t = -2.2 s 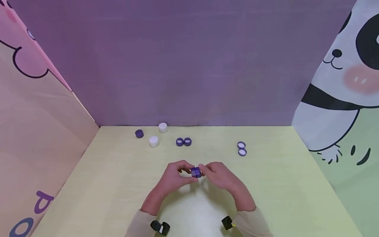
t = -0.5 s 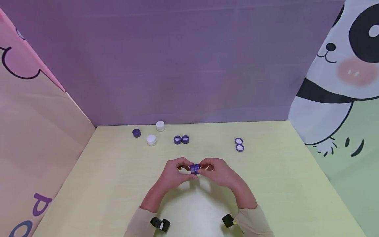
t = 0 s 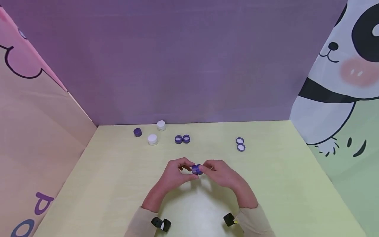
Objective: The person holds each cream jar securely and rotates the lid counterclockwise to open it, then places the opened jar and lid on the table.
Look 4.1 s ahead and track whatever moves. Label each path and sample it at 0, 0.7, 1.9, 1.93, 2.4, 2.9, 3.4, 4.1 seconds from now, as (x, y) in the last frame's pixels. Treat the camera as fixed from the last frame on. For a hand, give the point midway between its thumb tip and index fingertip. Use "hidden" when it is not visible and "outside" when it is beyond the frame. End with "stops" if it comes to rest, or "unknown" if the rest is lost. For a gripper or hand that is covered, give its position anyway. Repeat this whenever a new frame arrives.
purple jar lid with white liner: (200, 169) (199, 169) (204, 168) (204, 168) (207, 169) (210, 171) (213, 166) (231, 157)
right hand: (194, 167) (194, 165) (196, 169) (197, 169) (199, 169) (202, 170) (205, 166) (223, 158)

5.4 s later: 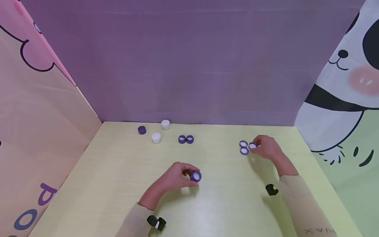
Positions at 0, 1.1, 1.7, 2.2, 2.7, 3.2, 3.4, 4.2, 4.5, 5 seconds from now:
small purple cream jar: (195, 176) (195, 179) (194, 180) (187, 172) (178, 157) (172, 149) (173, 145) (174, 138) stops
left hand: (194, 176) (193, 180) (192, 181) (184, 173) (175, 158) (170, 150) (171, 146) (172, 138) stops
right hand: (245, 146) (243, 147) (243, 148) (246, 149) (246, 151) (231, 161) (223, 164) (201, 171) (197, 175) (196, 177)

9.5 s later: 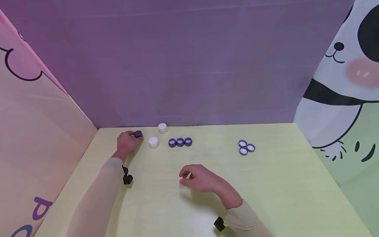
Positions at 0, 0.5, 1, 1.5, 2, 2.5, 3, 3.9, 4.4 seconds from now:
small purple cream jar: (138, 136) (138, 137) (144, 145) (160, 158) (172, 164) (184, 168) (191, 176) (193, 177) (193, 171)
purple jar lid with white liner: (138, 132) (138, 135) (145, 141) (161, 154) (176, 162) (189, 166) (196, 174) (198, 175) (198, 169)
left hand: (135, 135) (135, 137) (142, 143) (158, 155) (170, 162) (182, 165) (189, 173) (192, 175) (191, 169)
right hand: (176, 178) (183, 179) (190, 178) (195, 173) (198, 167) (198, 165) (192, 171) (190, 175) (197, 165)

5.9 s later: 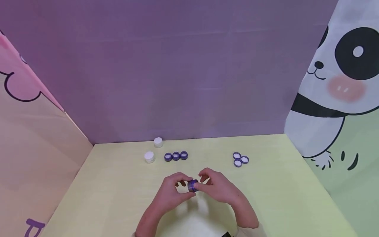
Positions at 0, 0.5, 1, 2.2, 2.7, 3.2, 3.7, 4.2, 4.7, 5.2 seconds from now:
small purple cream jar: (191, 186) (192, 188) (191, 186) (190, 185) (190, 185) (190, 185) (189, 185) (187, 184) (186, 181) (173, 175)
purple jar lid with white liner: (195, 185) (197, 189) (197, 185) (195, 184) (195, 183) (195, 184) (194, 183) (193, 181) (197, 177) (202, 177)
left hand: (190, 186) (191, 186) (190, 185) (189, 184) (188, 184) (188, 185) (187, 185) (185, 183) (183, 181) (170, 175)

